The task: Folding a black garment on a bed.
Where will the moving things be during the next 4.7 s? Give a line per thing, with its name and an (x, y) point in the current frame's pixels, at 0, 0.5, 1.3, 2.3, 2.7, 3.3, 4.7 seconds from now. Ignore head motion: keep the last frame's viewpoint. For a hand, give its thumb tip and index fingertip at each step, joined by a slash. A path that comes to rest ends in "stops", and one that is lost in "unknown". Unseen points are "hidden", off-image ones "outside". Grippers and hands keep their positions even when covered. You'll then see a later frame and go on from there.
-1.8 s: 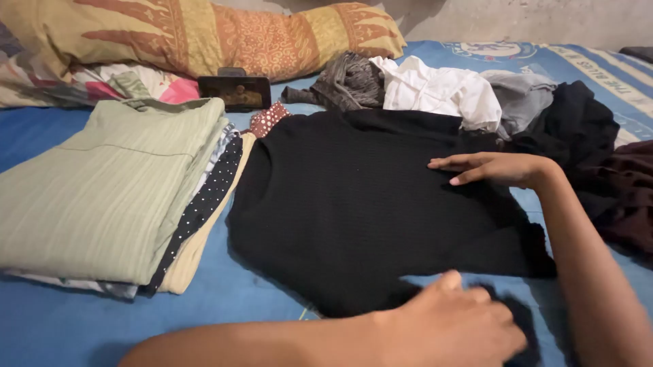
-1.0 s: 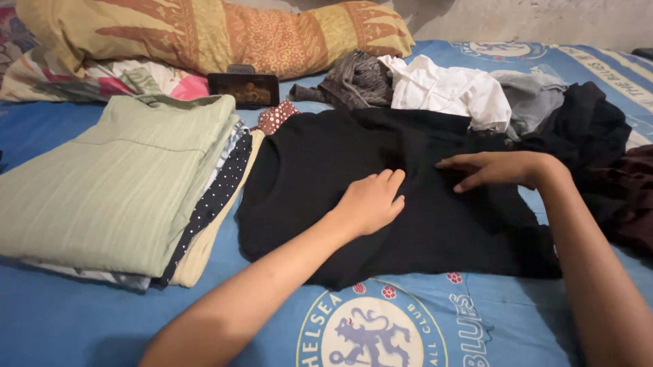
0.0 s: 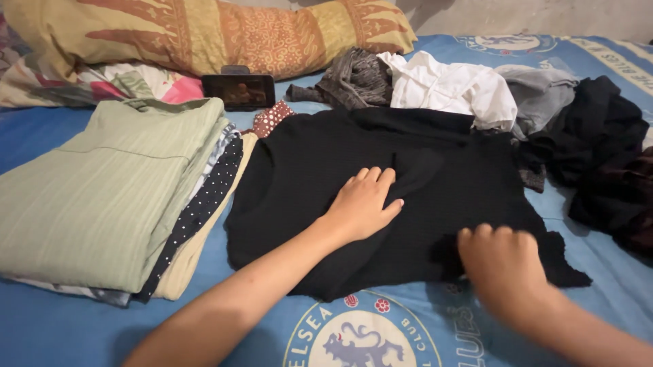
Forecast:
black ribbed long-sleeve top: (384, 201) (385, 201) (383, 202) (389, 201) (386, 200) (395, 205) (397, 203)
left hand: (400, 204)/(390, 181) (399, 204)/(389, 182) (439, 241)/(440, 194) (500, 315)/(495, 291) (541, 316)/(531, 309) outside/(591, 337) (339, 161)/(332, 135)
right hand: (484, 262)/(479, 246) (531, 290)/(499, 281) (512, 288)/(519, 290) (458, 189)/(454, 160) (445, 178)/(443, 159) (448, 179)/(449, 162) (448, 164)/(470, 141)

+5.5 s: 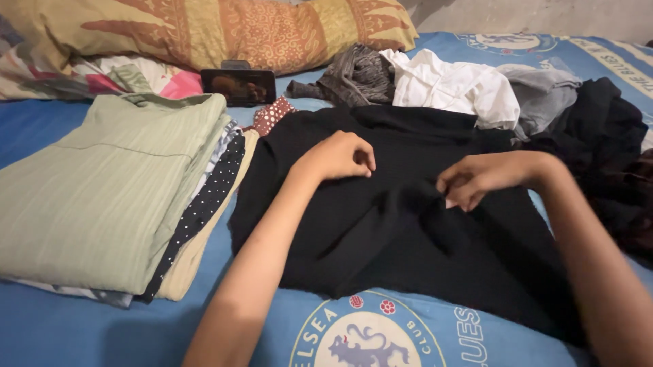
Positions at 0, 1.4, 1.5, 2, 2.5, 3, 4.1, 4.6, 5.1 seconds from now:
left hand: (364, 171)/(369, 165) (359, 153)/(357, 156) (364, 151)/(363, 155) (378, 148)/(386, 154) (364, 164)/(367, 142) (366, 164)/(368, 142) (359, 161)/(363, 140) (365, 165)/(362, 142) (377, 181)/(374, 147)
right hand: (451, 205)/(443, 203) (450, 199)/(436, 195) (443, 184)/(428, 181) (402, 178)/(394, 175) (373, 240)/(366, 236) (518, 186)/(560, 159) (484, 140)/(496, 125) (425, 155)/(420, 147) (405, 151)/(400, 155)

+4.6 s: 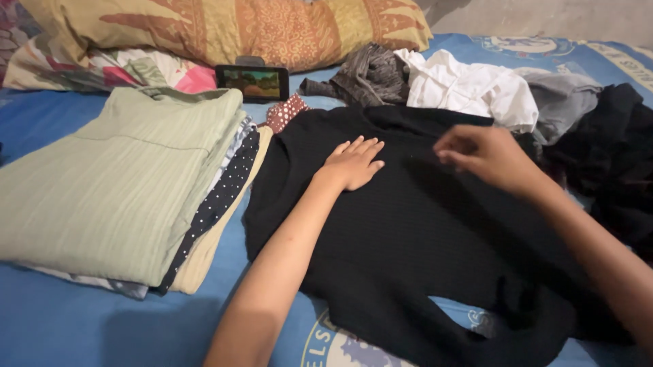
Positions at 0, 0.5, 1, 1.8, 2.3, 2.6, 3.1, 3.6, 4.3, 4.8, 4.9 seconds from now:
black ribbed long-sleeve top: (404, 203) (404, 203) (404, 203) (404, 203) (402, 198) (403, 199) (408, 201) (410, 191) (411, 180) (406, 181) (405, 182)
left hand: (382, 165)/(380, 142) (395, 181)/(392, 146) unknown
right hand: (447, 156)/(442, 148) (424, 152)/(418, 156) (410, 157)/(418, 156) (578, 168)/(587, 171) (534, 159)/(540, 158) (505, 177)/(496, 170) (485, 195)/(469, 176) (414, 269)/(441, 249) (483, 249)/(452, 213) (515, 221)/(507, 214) (514, 220)/(512, 213)

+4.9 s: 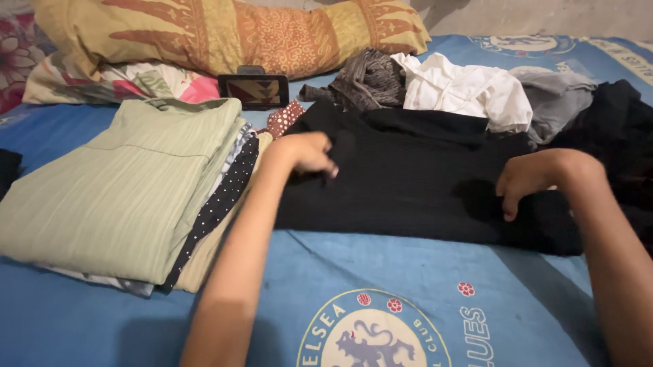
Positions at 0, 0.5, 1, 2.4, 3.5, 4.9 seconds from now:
left hand: (333, 175)/(326, 161) (348, 155)/(332, 150) (289, 205)/(297, 181) (254, 205)/(251, 195) (421, 232)/(419, 226) (427, 234)/(415, 223)
right hand: (509, 215)/(508, 207) (505, 219)/(508, 206) (501, 220)/(496, 206) (536, 210)/(530, 203) (378, 192)/(392, 193) (464, 182)/(448, 154)

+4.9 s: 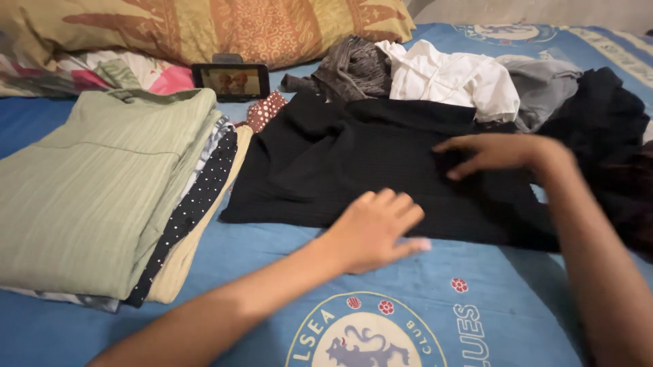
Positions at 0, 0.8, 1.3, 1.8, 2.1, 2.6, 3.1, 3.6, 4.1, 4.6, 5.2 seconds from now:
left hand: (418, 236)/(406, 225) (390, 234)/(416, 192) (390, 237)/(410, 220) (389, 238)/(406, 193) (398, 232)/(411, 196) (451, 259)/(469, 209) (522, 242)/(554, 233) (518, 265)/(541, 249) (345, 217)/(381, 196) (285, 207)/(317, 174) (289, 214)/(316, 176)
right hand: (453, 180)/(437, 153) (509, 207)/(513, 200) (521, 203)/(516, 199) (524, 203)/(528, 200) (530, 209)/(519, 199) (520, 207)/(514, 201) (541, 205)/(530, 200) (457, 159)/(462, 153) (452, 157)/(461, 154) (451, 160)/(461, 154) (377, 232)/(400, 224)

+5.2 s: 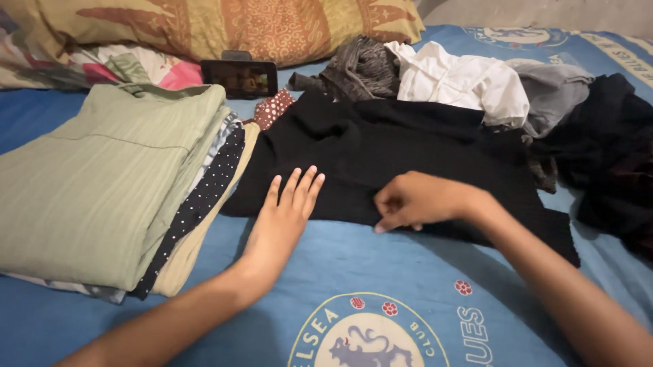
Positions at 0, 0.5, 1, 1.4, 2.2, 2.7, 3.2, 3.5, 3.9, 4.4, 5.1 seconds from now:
left hand: (291, 213)/(318, 175) (287, 216)/(316, 176) (432, 264)/(446, 212) (528, 293)/(553, 245) (510, 275)/(521, 226) (456, 260)/(480, 217) (455, 262)/(472, 214) (455, 261)/(473, 214) (454, 261)/(472, 214) (456, 260)/(473, 215) (456, 260)/(479, 223)
right hand: (378, 232)/(402, 225) (429, 239)/(446, 236) (495, 183)/(499, 199) (498, 178)/(501, 194) (495, 178)/(495, 194) (490, 179)/(495, 196) (489, 179)/(494, 196) (490, 178)/(496, 196) (491, 179)/(495, 197) (487, 181)/(491, 197) (485, 183)/(491, 197)

